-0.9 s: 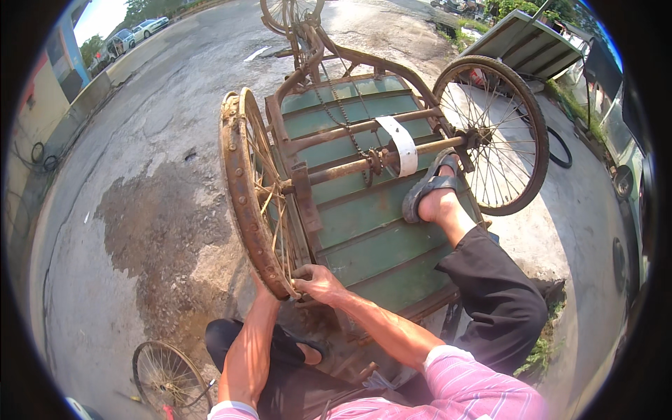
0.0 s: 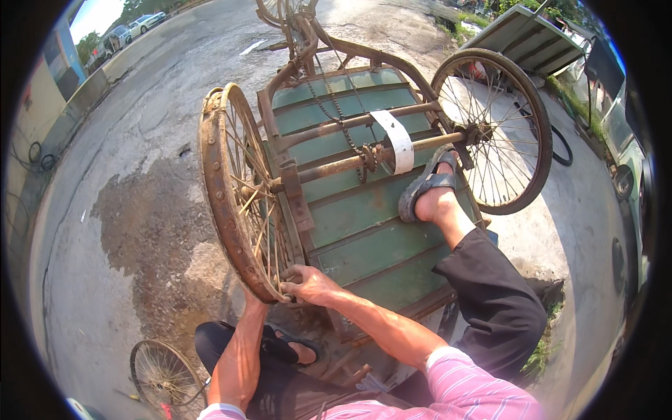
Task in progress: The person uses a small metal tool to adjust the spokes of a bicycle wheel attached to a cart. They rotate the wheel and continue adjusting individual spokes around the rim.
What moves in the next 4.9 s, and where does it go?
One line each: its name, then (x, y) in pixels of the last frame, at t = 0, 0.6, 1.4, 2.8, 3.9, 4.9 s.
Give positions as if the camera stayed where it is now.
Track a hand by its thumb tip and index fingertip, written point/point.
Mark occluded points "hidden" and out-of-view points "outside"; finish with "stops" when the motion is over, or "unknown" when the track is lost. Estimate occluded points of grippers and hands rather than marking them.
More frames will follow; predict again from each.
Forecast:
rusty spoked wheel without tire: (250, 192) (251, 193) (241, 200) stops
left hand: (251, 259)/(261, 256) (247, 257)/(264, 252) (265, 269)/(269, 269) (272, 279)/(275, 270) (286, 283)/(287, 269) (277, 281)/(283, 266)

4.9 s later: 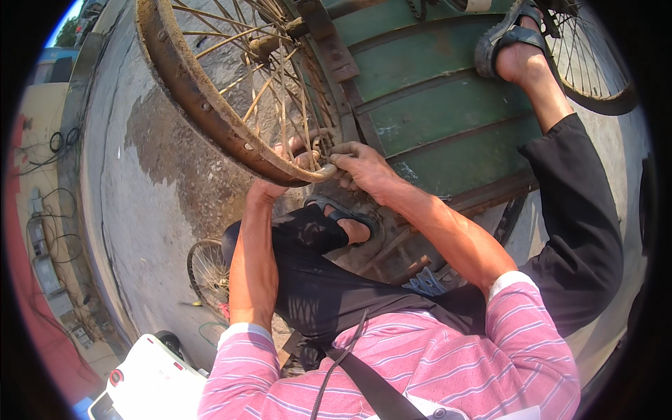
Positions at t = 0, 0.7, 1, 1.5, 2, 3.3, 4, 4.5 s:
small metal spoke wrench: (323, 154) (312, 144) (311, 146) (308, 145) (318, 146) (315, 144) (319, 147) (308, 155)
left hand: (313, 152)/(321, 130) (311, 158)/(315, 148) (310, 155)/(314, 150) (310, 164)/(316, 151) (281, 133)/(291, 124) (280, 114)/(294, 117) (286, 110)/(297, 110) (307, 119)/(295, 109)
right hand: (332, 157)/(334, 154) (319, 143)/(323, 136) (318, 146)/(322, 137) (312, 146)/(329, 139) (324, 147)/(338, 149) (321, 150)/(317, 144) (327, 146)/(340, 153) (310, 158)/(323, 161)

